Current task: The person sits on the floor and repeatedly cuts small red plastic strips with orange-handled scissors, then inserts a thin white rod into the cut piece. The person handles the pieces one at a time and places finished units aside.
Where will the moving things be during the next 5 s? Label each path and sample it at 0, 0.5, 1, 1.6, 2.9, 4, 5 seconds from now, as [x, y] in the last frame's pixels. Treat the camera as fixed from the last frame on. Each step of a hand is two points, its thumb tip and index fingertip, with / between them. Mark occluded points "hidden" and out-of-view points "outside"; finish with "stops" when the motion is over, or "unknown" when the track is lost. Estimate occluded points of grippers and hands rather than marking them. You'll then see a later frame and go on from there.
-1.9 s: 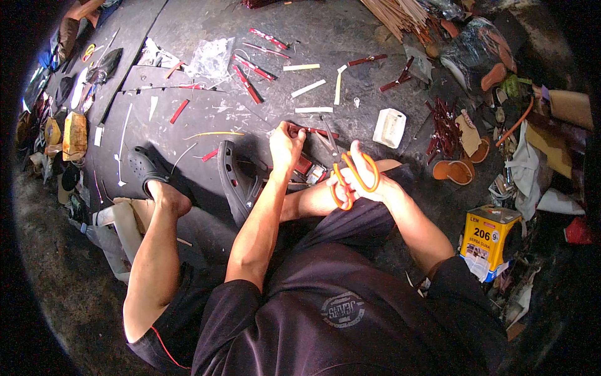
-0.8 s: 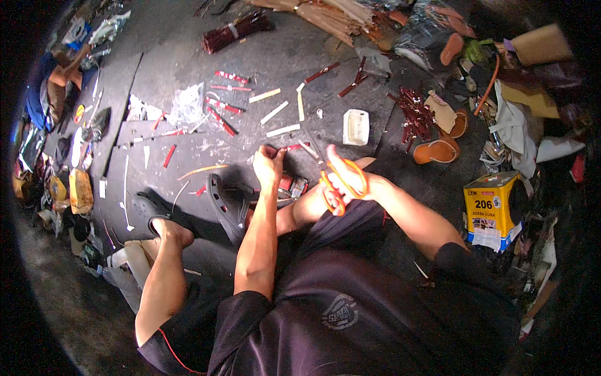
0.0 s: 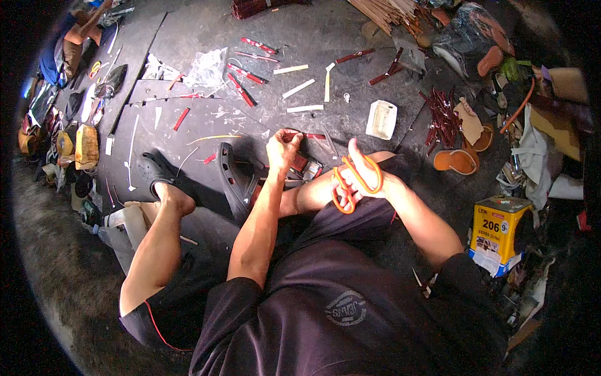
orange-handled scissors: [344, 165] [332, 157] [331, 154] [324, 144] [426, 165] stops
dark red strap: [304, 135] [306, 136] [306, 135] [306, 137] [193, 97] [224, 85] [222, 99]
small metal buckle loop: [347, 97] [347, 97] [347, 97] [347, 97] hidden [330, 108] [236, 104]
left hand: [301, 135]/[297, 136] [301, 135]/[297, 135] [302, 136]/[297, 134] [304, 137]/[300, 135] [177, 95]/[182, 92] [189, 93]/[208, 79] [199, 110]/[220, 88]
right hand: [354, 142]/[337, 190] [342, 135]/[331, 186] [334, 127]/[335, 180] [323, 116]/[336, 171] [341, 96]/[340, 93] [339, 110]/[338, 104] [256, 116]/[257, 105]

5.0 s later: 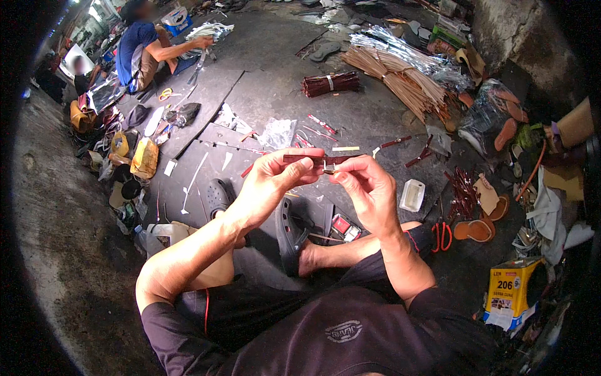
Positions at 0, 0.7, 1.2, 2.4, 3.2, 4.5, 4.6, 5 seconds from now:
left hand: [309, 163]/[319, 154] [319, 173]/[322, 156] [322, 172]/[318, 153] [308, 162]/[314, 157] [319, 176]/[321, 158] [303, 159]/[309, 151] [306, 160]/[312, 152] [307, 163]/[315, 154]
right hand: [340, 176]/[341, 170] [337, 176]/[340, 170] [336, 171]/[339, 163] [335, 172]/[336, 168] [333, 178]/[339, 169] [349, 174]/[355, 166] [340, 180]/[341, 173] [339, 175]/[339, 170]

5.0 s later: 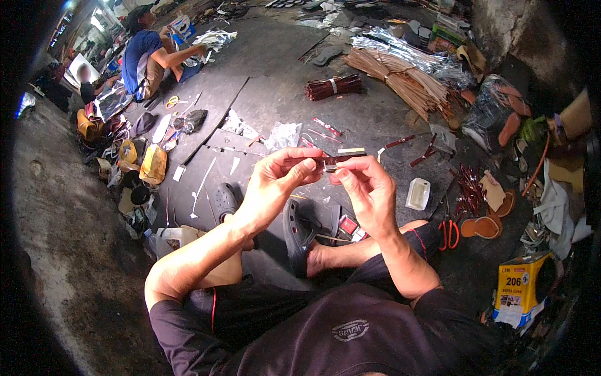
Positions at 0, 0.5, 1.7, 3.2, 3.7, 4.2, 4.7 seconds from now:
dark red strap: [324, 161] [321, 161] [322, 162] [331, 187] [329, 175] [330, 170] [332, 170]
small metal buckle loop: [331, 166] [325, 172] [325, 168] [331, 189] [329, 175] [335, 172] [336, 171]
left hand: [310, 162]/[318, 153] [314, 170]/[318, 157] [319, 176]/[312, 158] [324, 198]/[322, 181] [326, 184]/[325, 167] [318, 164]/[329, 163] [316, 161]/[330, 162]
right hand: [342, 174]/[342, 168] [336, 177]/[338, 171] [337, 176]/[337, 171] [340, 194]/[340, 184] [339, 188]/[338, 173] [342, 183]/[344, 172] [341, 178]/[346, 169]

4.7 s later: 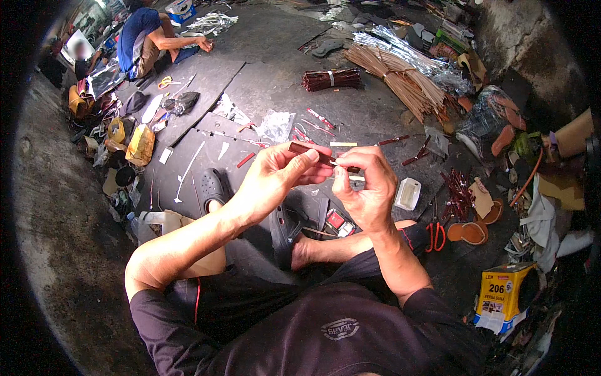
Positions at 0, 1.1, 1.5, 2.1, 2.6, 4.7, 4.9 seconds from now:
dark red strap: [329, 161] [319, 161] [321, 162] [321, 164] [326, 160] [324, 172] [324, 173]
small metal buckle loop: [333, 163] [322, 164] [323, 166] [320, 170] hidden [326, 176] [326, 174]
left hand: [314, 150]/[327, 153] [308, 154]/[314, 165] [306, 154]/[315, 166] [319, 167]/[318, 161] [318, 162]/[318, 157] [319, 171]/[319, 163] [317, 174]/[319, 156]
right hand: [338, 170]/[344, 161] [328, 175]/[332, 164] [330, 174]/[333, 165] [327, 176]/[333, 171] [326, 174]/[336, 169] [331, 185]/[340, 166] [333, 184]/[345, 162]

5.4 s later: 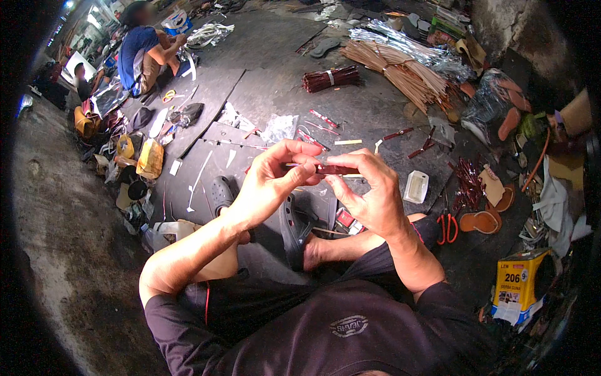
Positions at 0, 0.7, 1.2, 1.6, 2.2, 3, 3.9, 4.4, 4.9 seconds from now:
orange-handled scissors: [447, 216] [447, 216] [447, 216] [447, 216] [447, 217] [397, 176] [364, 209] [362, 204] [367, 180]
dark red strap: [321, 169] [347, 172] [354, 189] [363, 184] [353, 189] [364, 178] [337, 190] [340, 191] [348, 190]
small metal buckle loop: [319, 169] hidden hidden [364, 185] [352, 189] hidden hidden hidden hidden
left hand: [311, 166]/[317, 152] [347, 170]/[343, 173] [350, 187]/[350, 187] [357, 180]/[360, 181] [345, 185]/[346, 186] [360, 178]/[362, 174] [333, 187]/[331, 188] [337, 190]/[331, 191] [350, 189]/[345, 189]
right hand: [333, 181]/[336, 164] [358, 183]/[358, 173] [360, 193]/[361, 188] [399, 197]/[405, 183] [444, 233]/[450, 228] [373, 178]/[381, 184] [376, 200]/[362, 231] [375, 195]/[356, 224] [355, 189]/[362, 190]

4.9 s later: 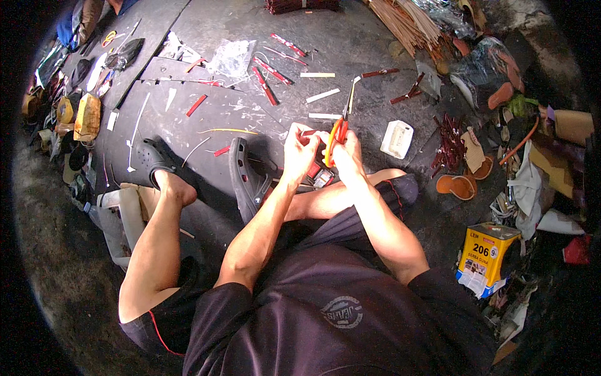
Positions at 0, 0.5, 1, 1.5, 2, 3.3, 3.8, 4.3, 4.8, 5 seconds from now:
orange-handled scissors: [341, 125] [335, 141] [338, 167] [335, 164] [336, 162] [338, 161] [337, 160] [331, 147] [330, 157] [388, 164]
left hand: [318, 134]/[311, 133] [305, 134]/[302, 134] [305, 135]/[299, 136] [303, 134]/[297, 137] [305, 133]/[297, 136] [304, 135]/[296, 136] [304, 134]/[297, 136] [306, 136]/[301, 134] [305, 134]/[300, 134] [301, 132]/[296, 133]
right hand: [323, 134]/[332, 134] [327, 150]/[334, 153] [341, 172]/[331, 179] [347, 151]/[331, 191] [345, 150]/[333, 188] [345, 150]/[340, 187] [346, 148]/[341, 184] [336, 117]/[339, 176] [337, 136]/[337, 181] [408, 153]/[374, 174]

